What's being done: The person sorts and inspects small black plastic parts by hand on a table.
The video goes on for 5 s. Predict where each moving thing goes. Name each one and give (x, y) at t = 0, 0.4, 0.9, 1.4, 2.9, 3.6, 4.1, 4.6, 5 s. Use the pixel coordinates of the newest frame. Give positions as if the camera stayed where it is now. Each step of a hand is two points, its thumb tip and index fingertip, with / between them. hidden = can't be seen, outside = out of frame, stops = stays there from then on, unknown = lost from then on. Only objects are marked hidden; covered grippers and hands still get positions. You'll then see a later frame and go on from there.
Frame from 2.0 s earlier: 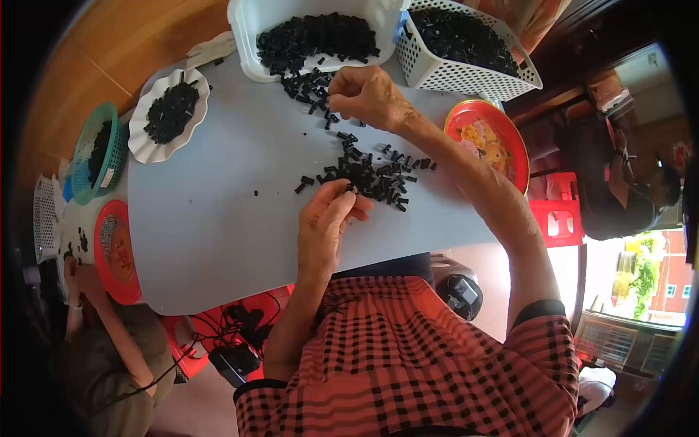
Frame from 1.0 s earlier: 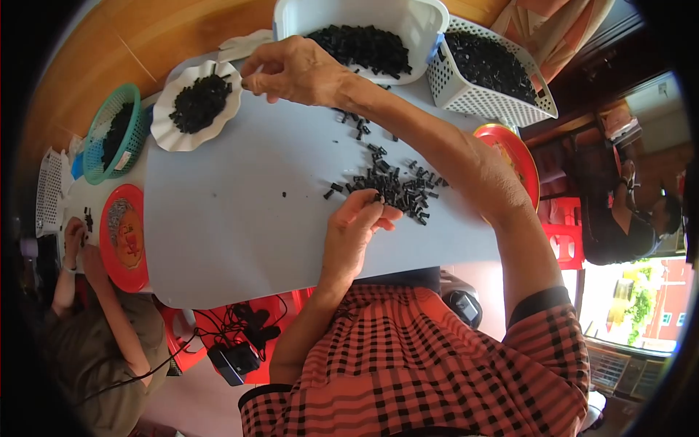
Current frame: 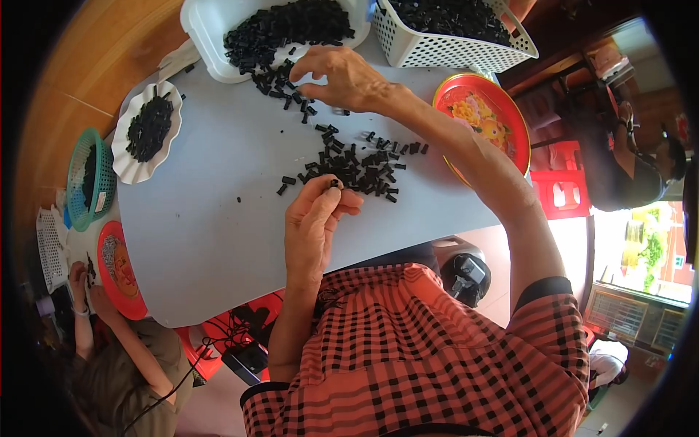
black plastic tube part: (334, 184) (335, 183) (337, 183) (336, 184) (342, 188) (361, 189) (381, 186) (370, 192) (357, 190)
right hand: (307, 84)/(301, 76) (314, 97)/(308, 91) (296, 95)/(284, 94) (300, 87)/(289, 87) (358, 195)/(352, 183) (452, 153)/(447, 149) (430, 159)/(423, 153) (385, 189)/(371, 187) (366, 186)/(361, 180)

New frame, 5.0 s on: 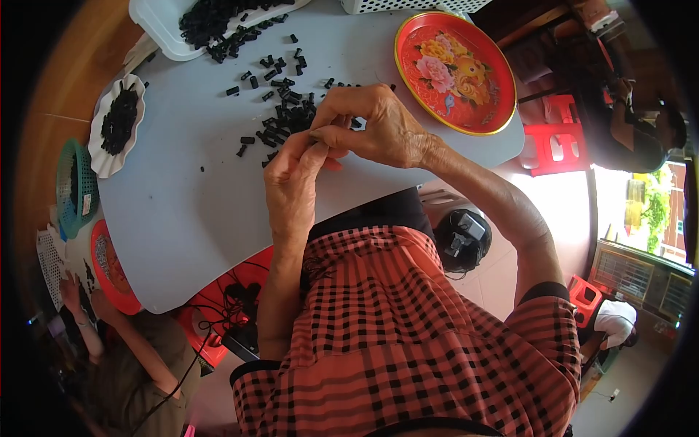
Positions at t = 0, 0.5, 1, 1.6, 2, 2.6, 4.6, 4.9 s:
black plastic tube part: (317, 140) (308, 139) (301, 136) (322, 138) (324, 139) (314, 131) (330, 144) hidden
left hand: (321, 141)/(329, 133) (307, 147)/(316, 136) (300, 142)/(311, 135) (316, 146)/(332, 139) (320, 143)/(333, 138) (307, 138)/(321, 128) (317, 136)/(333, 133) (304, 126)/(331, 125)
right hand: (325, 134)/(319, 129) (306, 47)/(295, 46) (309, 76)/(299, 71) (325, 128)/(319, 124) (330, 131)/(326, 126) (324, 156)/(304, 119) (335, 156)/(329, 131) outside

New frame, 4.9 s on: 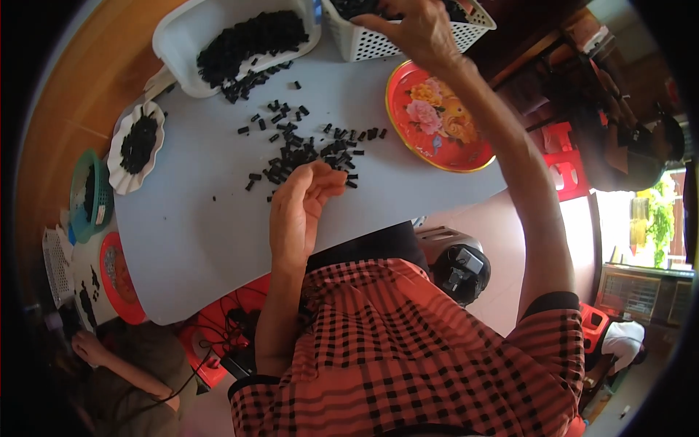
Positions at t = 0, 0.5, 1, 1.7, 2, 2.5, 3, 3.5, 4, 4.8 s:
black plastic tube part: (242, 130) (242, 130) (255, 134) (324, 160) (328, 167) (326, 171) (330, 167) (329, 168) (316, 169) (304, 172)
left hand: (303, 168)/(326, 167) (306, 179)/(324, 174) (305, 178)/(323, 175) (321, 166)/(322, 155) (330, 168)/(330, 161) (327, 175)/(327, 164) (332, 171)/(337, 162) (332, 172)/(338, 164) (322, 169)/(331, 165) (314, 171)/(321, 168)
right hand: (366, 18)/(376, 2) (255, 107)/(249, 106) (266, 136)/(259, 129) (331, 147)/(327, 152) (336, 167)/(334, 158) (399, 97)/(396, 91) (399, 91)/(403, 88) (330, 156)/(328, 156) (325, 159)/(326, 159) (316, 170)/(320, 165)

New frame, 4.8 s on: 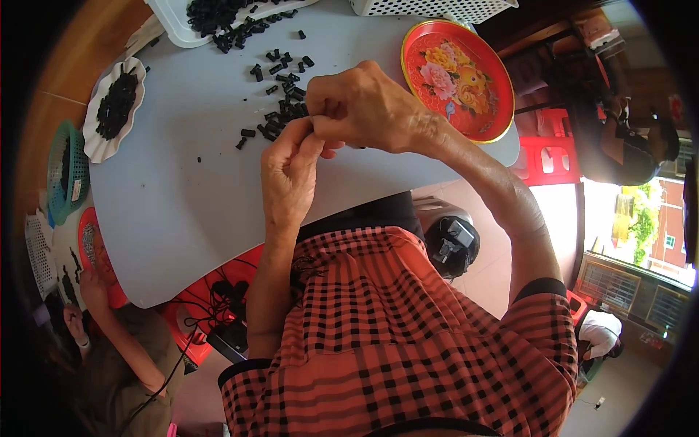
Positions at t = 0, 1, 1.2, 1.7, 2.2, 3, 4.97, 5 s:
black plastic tube part: (312, 126) (301, 124) (299, 123) (300, 124) (313, 124) (330, 133) hidden hidden
left hand: (322, 126)/(329, 124) (304, 130)/(315, 122) (301, 127)/(312, 122) (301, 129)/(314, 124) (319, 130)/(328, 125) (328, 138)/(340, 134) (327, 127)/(345, 127) (328, 127)/(347, 127)
right hand: (325, 125)/(329, 119) (310, 83)/(314, 79) (291, 49)/(281, 44) (276, 65)/(271, 63) (322, 119)/(312, 113) (335, 122)/(325, 121) (343, 143)/(339, 114) (343, 142)/(340, 112)

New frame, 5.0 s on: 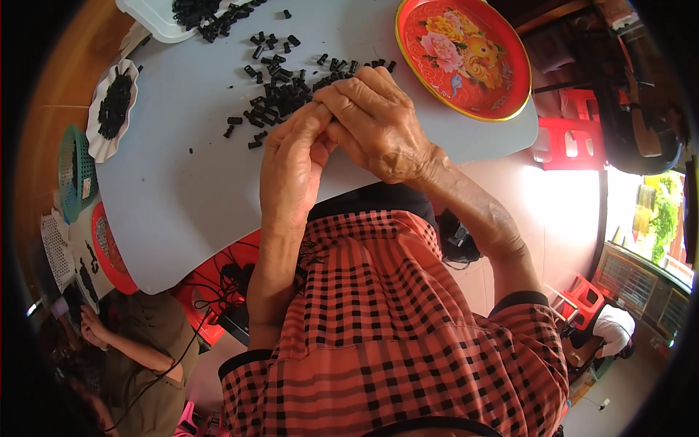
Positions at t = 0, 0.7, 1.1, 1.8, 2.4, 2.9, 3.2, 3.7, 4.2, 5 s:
black plastic tube part: hidden hidden (250, 79) (317, 100) (291, 105) (289, 100) (285, 105) (281, 106) (297, 105) (334, 115)
left hand: (314, 111)/(335, 109) (244, 123)/(275, 114) (243, 122)/(251, 111) (314, 104)/(317, 92) (297, 112)/(291, 97) (294, 108)/(294, 92) (290, 110)/(292, 97) (284, 114)/(290, 98) (299, 112)/(306, 99) (342, 117)/(351, 109)
right hand: (332, 125)/(324, 94) (263, 68)/(259, 54) (253, 79)/(253, 72) (331, 93)/(329, 91) (341, 63)/(333, 49) (320, 59)/(313, 55) (314, 81)/(313, 71) (440, 91)/(435, 85) (449, 63)/(442, 55) (351, 113)/(339, 108)

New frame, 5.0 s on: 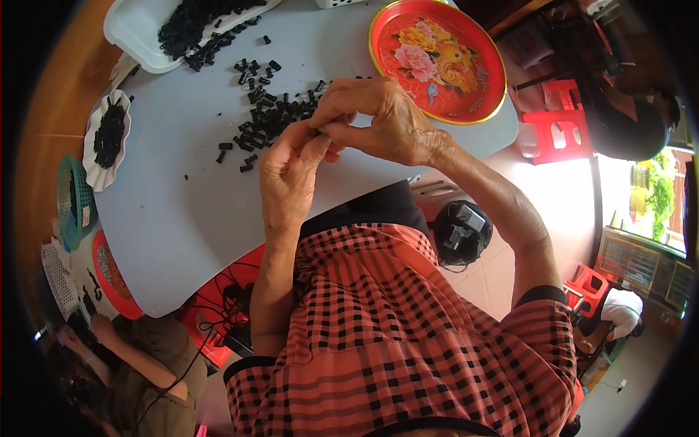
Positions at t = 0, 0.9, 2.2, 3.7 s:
black plastic tube part: (317, 132) (285, 134) (318, 141) (304, 127)
left hand: (324, 134)/(332, 125) (289, 138)/(299, 130) (312, 151)/(330, 155) (304, 132)/(323, 128)
right hand: (332, 129)/(321, 126) (276, 88)/(265, 83) (320, 131)/(311, 128) (308, 154)/(299, 118)

